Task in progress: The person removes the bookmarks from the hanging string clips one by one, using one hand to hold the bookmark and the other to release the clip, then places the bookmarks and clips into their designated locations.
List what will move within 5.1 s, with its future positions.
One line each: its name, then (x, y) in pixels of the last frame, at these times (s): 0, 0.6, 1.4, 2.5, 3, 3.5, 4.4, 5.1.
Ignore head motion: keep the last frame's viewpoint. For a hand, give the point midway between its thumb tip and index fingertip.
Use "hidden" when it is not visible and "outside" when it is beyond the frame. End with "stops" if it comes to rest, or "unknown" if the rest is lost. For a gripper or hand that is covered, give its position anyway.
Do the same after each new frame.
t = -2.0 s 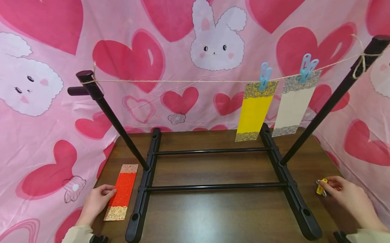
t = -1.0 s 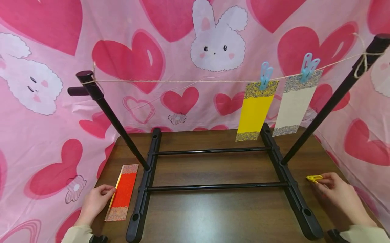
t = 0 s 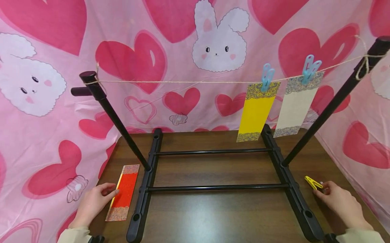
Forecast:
left hand: (114, 191) (114, 191) (115, 188) (135, 173) (147, 166) (159, 159) (180, 147) (194, 138)
right hand: (323, 194) (320, 195) (323, 185) (312, 168) (311, 159) (307, 152) (306, 137) (308, 123)

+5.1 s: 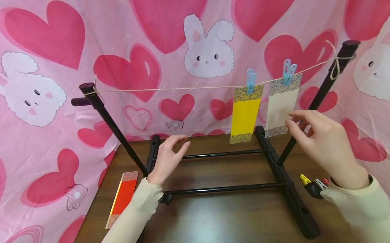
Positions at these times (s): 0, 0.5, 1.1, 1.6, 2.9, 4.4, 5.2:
left hand: (188, 141) (198, 136) (209, 132) (219, 129) (238, 126) (235, 127) (231, 128)
right hand: (292, 121) (291, 106) (281, 95) (270, 83) (250, 73) (253, 73) (257, 73)

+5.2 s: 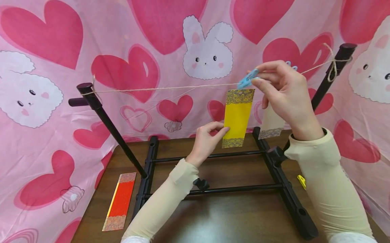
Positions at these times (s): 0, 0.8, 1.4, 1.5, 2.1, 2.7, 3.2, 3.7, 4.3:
yellow bookmark with patterned ends: (237, 119) (234, 121) (231, 126) (231, 126) (227, 130) (223, 134) (221, 137) (219, 140) (215, 144)
light blue clothespin: (247, 80) (250, 80) (258, 89) (259, 89) (261, 95) (265, 102) (266, 108) (269, 111) (273, 116)
left hand: (230, 129) (226, 130) (223, 135) (223, 136) (220, 139) (216, 143) (214, 145) (212, 149) (208, 154)
right hand: (256, 74) (260, 77) (268, 87) (270, 88) (272, 93) (275, 101) (277, 108) (280, 112) (285, 117)

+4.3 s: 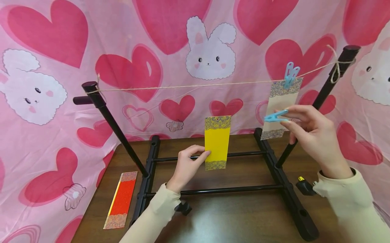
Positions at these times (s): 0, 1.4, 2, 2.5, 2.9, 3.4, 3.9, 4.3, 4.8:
yellow bookmark with patterned ends: (217, 144) (205, 150) (195, 153) (190, 156) (187, 159) (180, 162) (172, 165) (166, 167) (158, 170)
light blue clothespin: (275, 117) (286, 130) (290, 134) (291, 139) (295, 144) (302, 148) (305, 152) (305, 153) (308, 157)
left hand: (210, 153) (199, 159) (189, 161) (186, 165) (182, 167) (175, 171) (167, 174) (161, 176) (153, 179)
right hand: (288, 118) (297, 131) (301, 136) (303, 140) (305, 145) (312, 150) (315, 154) (316, 156) (318, 158)

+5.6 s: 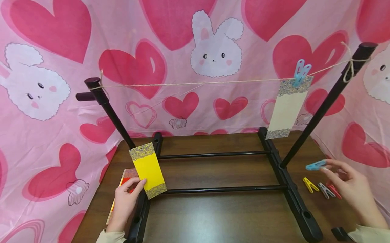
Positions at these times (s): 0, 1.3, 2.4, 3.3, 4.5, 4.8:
yellow bookmark with patterned ends: (149, 171) (136, 179) (124, 183) (110, 182) (119, 192) (120, 192)
light blue clothespin: (316, 166) (319, 171) (320, 174) (317, 180) (315, 189) (315, 189)
left hand: (144, 180) (131, 189) (119, 194) (102, 193) (108, 197) (110, 197)
right hand: (325, 167) (329, 175) (329, 179) (328, 185) (324, 195) (323, 194)

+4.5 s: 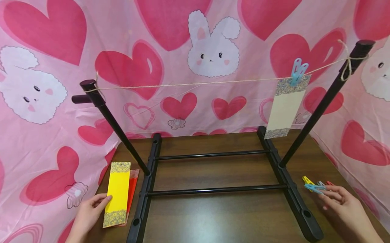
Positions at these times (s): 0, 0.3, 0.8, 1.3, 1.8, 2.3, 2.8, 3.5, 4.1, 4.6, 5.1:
left hand: (107, 199) (109, 199) (113, 199) (112, 200) (112, 201) (110, 197) (110, 194) stops
right hand: (324, 194) (323, 193) (324, 193) (325, 193) (326, 194) (325, 195) (325, 197) (325, 197) (324, 199) (329, 205) (328, 206)

